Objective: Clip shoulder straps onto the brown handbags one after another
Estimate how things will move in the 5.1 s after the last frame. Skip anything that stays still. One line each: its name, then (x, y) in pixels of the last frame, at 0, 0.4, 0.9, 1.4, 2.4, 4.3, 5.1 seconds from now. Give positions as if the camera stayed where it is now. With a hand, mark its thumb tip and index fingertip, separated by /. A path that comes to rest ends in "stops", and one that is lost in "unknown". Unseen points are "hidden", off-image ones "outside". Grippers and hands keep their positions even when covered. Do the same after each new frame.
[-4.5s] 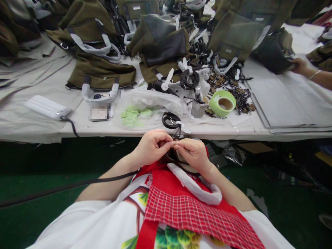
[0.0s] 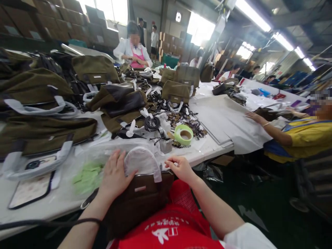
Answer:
brown handbag with wrapped handles: (139, 199) (138, 200) (140, 199) (151, 204) (150, 201) (153, 199) (152, 205)
braided cord bag charm: hidden (175, 142) (177, 137) (177, 173) (168, 190) (181, 201) (189, 205)
left hand: (134, 168)/(125, 153) (131, 165)/(125, 159) (131, 164)/(126, 159) (161, 184)/(165, 177) (149, 167)/(156, 168) (164, 174)/(162, 177) (177, 187)/(173, 181)
right hand: (167, 162)/(166, 167) (177, 148)/(175, 142) (181, 137)/(179, 136) (169, 173)/(166, 179) (183, 199)/(179, 204) (170, 184)/(170, 186) (181, 188)/(184, 195)

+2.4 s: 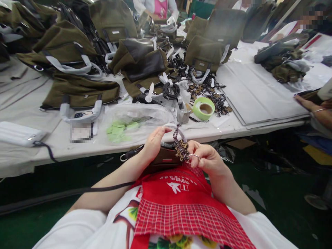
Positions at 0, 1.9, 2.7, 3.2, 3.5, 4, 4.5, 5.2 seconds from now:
braided cord bag charm: (182, 148) (192, 163) (198, 167) (205, 172) (198, 170) (193, 160) (196, 158) (187, 160)
left hand: (164, 129)/(170, 132) (178, 139)/(176, 142) (188, 153)/(184, 148) (189, 163)/(190, 163) (195, 134)/(190, 140) (195, 134)/(189, 143) (187, 134)/(183, 140) (177, 135)/(172, 140)
right hand: (195, 160)/(190, 164) (182, 148)/(182, 150) (192, 153)/(194, 160) (199, 159)/(201, 166) (190, 156)/(192, 162) (186, 146)/(188, 150) (191, 143)/(191, 148) (197, 136)/(195, 138)

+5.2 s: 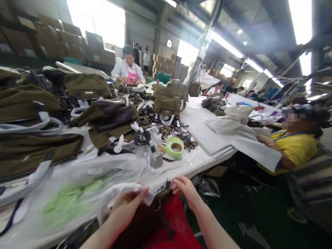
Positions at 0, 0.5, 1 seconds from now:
brown handbag with wrapped handles: (137, 220) (124, 206) (111, 220)
right hand: (173, 180)/(172, 182) (149, 215)/(143, 212) (148, 222)/(143, 215)

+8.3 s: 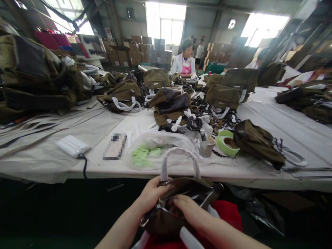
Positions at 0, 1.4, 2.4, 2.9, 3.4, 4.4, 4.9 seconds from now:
brown handbag with wrapped handles: (179, 204) (200, 190) hidden hidden (187, 190) hidden hidden
left hand: (173, 187)/(172, 182) (170, 159)/(177, 157) unknown
right hand: (174, 204)/(167, 211) (221, 207)/(217, 215) unknown

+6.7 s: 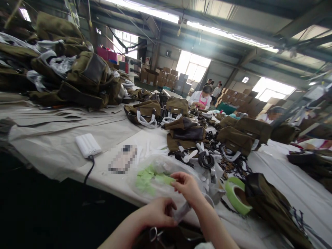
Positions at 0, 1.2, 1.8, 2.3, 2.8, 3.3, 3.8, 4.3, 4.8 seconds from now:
brown handbag with wrapped handles: (169, 237) (168, 239) (168, 239) (168, 239) (177, 247) outside outside outside outside
small green packet: (168, 180) (168, 184) (170, 199) (185, 189) hidden hidden hidden hidden hidden
left hand: (174, 228)/(177, 214) (167, 180)/(167, 191) (157, 176)/(156, 186) (187, 214)/(181, 214) (162, 234)/(167, 220) outside/(172, 217) outside/(172, 219) outside/(181, 232) outside/(182, 236)
right hand: (171, 183)/(171, 178) (169, 179)/(167, 184) (169, 201)/(166, 196) (187, 190)/(187, 192) (187, 236)/(181, 238) (170, 230)/(166, 225) (169, 237)/(163, 233) (181, 231)/(175, 245) outside

